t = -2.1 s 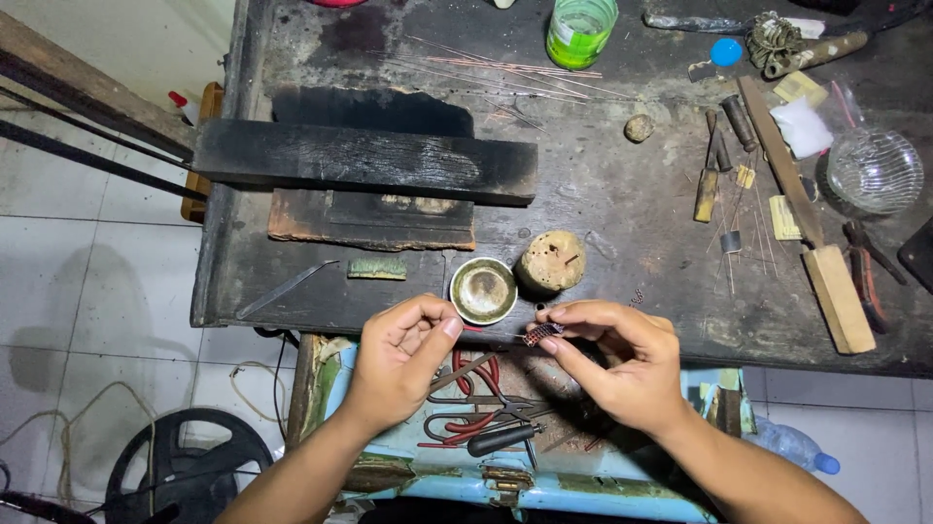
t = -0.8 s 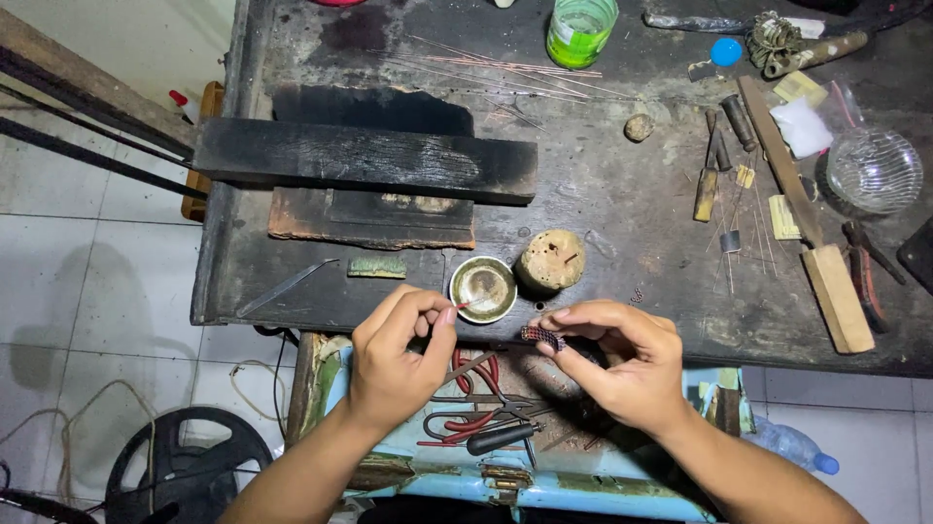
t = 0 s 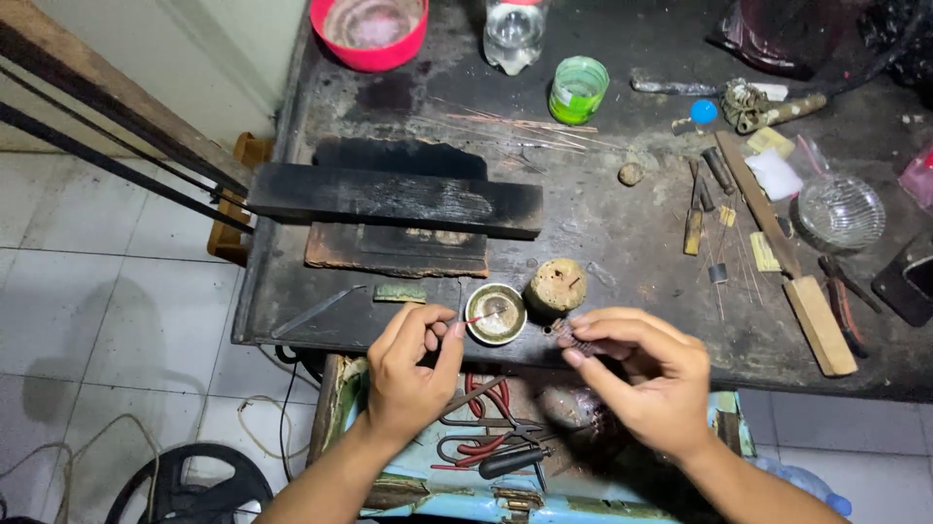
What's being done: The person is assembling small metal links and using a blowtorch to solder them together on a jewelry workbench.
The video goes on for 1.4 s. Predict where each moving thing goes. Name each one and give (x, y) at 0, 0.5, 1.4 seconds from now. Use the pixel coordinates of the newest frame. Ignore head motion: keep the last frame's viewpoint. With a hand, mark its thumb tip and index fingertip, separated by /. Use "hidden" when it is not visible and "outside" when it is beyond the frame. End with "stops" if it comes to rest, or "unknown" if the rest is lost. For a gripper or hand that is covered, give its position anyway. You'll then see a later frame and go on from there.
small curved copper link piece: (567, 338) (505, 188) (468, 198)
right hand: (569, 354)/(579, 341) (517, 213)/(517, 197) (475, 217)/(474, 201)

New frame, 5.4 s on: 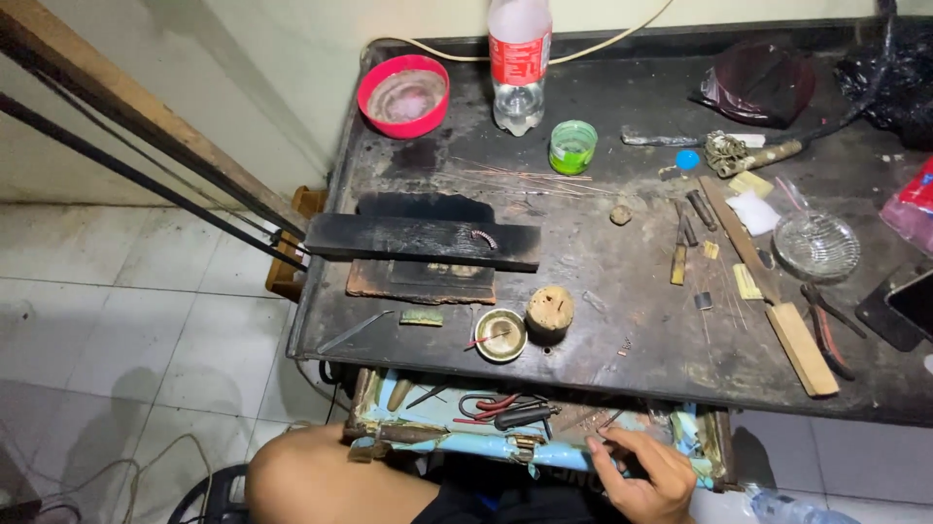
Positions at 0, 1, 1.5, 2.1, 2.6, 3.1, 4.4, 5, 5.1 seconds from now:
bent-neck metal blowtorch: hidden (152, 360) (298, 406) (513, 377) (529, 361) (510, 371) (440, 349) (437, 349) (420, 346)
green lighter: hidden hidden hidden hidden (415, 411) (474, 327) (396, 400) stops
left hand: (90, 484)/(84, 477) (198, 412)/(228, 414) (377, 457)/(389, 452) (392, 387)/(404, 394) (409, 393)/(431, 389) (475, 288)/(489, 326) (438, 405)/(437, 384) (440, 408)/(428, 380) (428, 404)/(411, 376)
right hand: (594, 437)/(603, 434) (491, 485)/(486, 445) (418, 506)/(410, 503) (523, 460)/(510, 449) (518, 437)/(515, 410) (501, 469)/(524, 399) (446, 502)/(457, 413) (470, 491)/(460, 479) (509, 454)/(502, 445)

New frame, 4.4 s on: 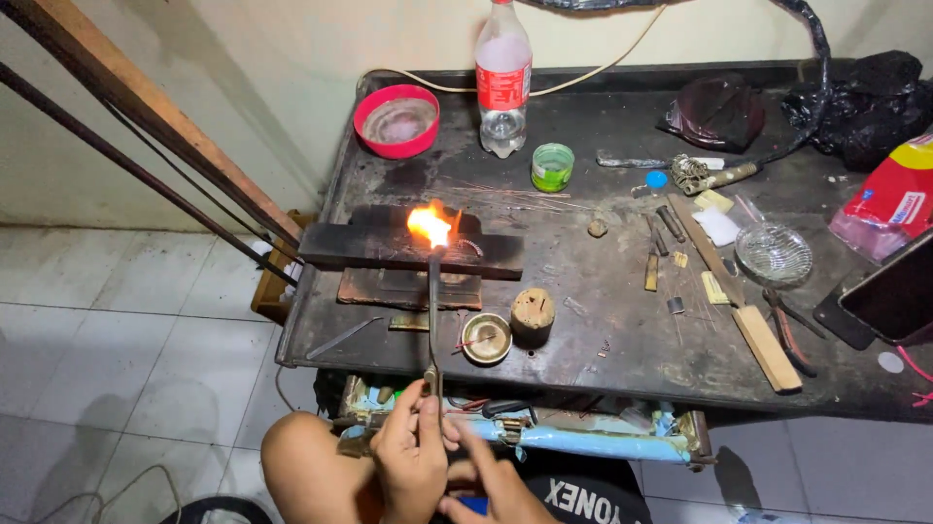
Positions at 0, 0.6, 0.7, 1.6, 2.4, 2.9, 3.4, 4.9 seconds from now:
bent-neck metal blowtorch: (434, 349) (432, 350) (415, 348) (421, 352) stops
left hand: (432, 403)/(431, 384) (434, 407)/(422, 380) (422, 404)/(406, 378) (429, 408)/(413, 381) (437, 412)/(424, 386) stops
right hand: (439, 503)/(450, 414) (462, 491)/(452, 480) (501, 451)/(494, 442) (556, 397)/(550, 403) stops

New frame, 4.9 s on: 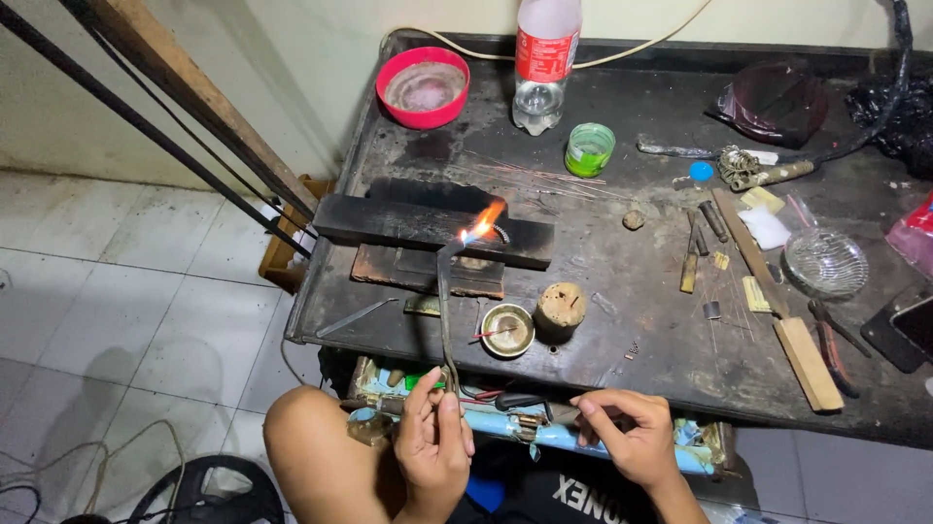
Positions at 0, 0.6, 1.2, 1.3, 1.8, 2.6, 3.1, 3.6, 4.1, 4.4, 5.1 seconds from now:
left hand: (450, 404)/(439, 372) (454, 408)/(445, 376) (461, 411)/(452, 381) (460, 410)/(451, 382) (458, 406)/(449, 378) (455, 409)/(446, 382) (461, 414)/(451, 387) (458, 413)/(450, 385) (453, 405)/(444, 375) (451, 405)/(442, 376) (461, 413)/(450, 384)
right hand: (583, 401)/(573, 409) (583, 402)/(573, 409) (585, 402)/(574, 408) (585, 402)/(575, 408) outside/(445, 456) (461, 503)/(450, 484) (475, 517)/(467, 470) (576, 416)/(572, 402) (592, 407)/(581, 398) stops

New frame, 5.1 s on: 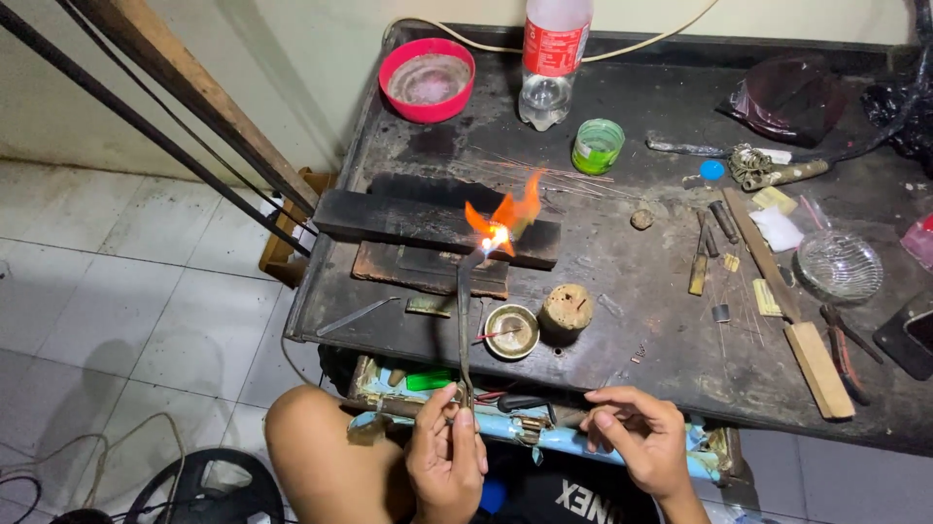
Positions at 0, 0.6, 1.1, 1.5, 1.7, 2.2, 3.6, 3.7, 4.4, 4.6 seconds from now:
bent-neck metal blowtorch: (464, 352) (457, 349) (452, 345) (452, 342) (455, 340) stops
left hand: (465, 418)/(455, 387) (460, 413)/(451, 382) (456, 411)/(447, 379) (457, 409)/(446, 380) (459, 407)/(450, 376) (460, 403)/(450, 375) stops

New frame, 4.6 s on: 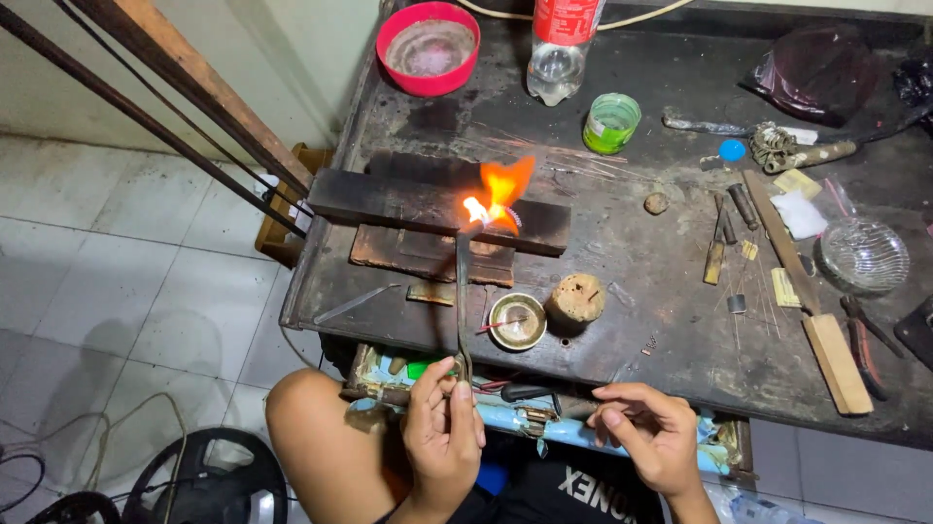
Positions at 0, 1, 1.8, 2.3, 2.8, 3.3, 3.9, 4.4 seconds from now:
bent-neck metal blowtorch: (462, 326) (459, 334) (462, 322) (464, 318) (464, 320) (468, 311) (472, 305) (400, 284)
left hand: (462, 392)/(452, 363) (459, 401)/(451, 371) (461, 391)/(452, 358) (463, 385)/(454, 352) (461, 388)/(455, 355) (467, 376)/(460, 342) (471, 369)/(463, 337) (404, 353)/(396, 329)

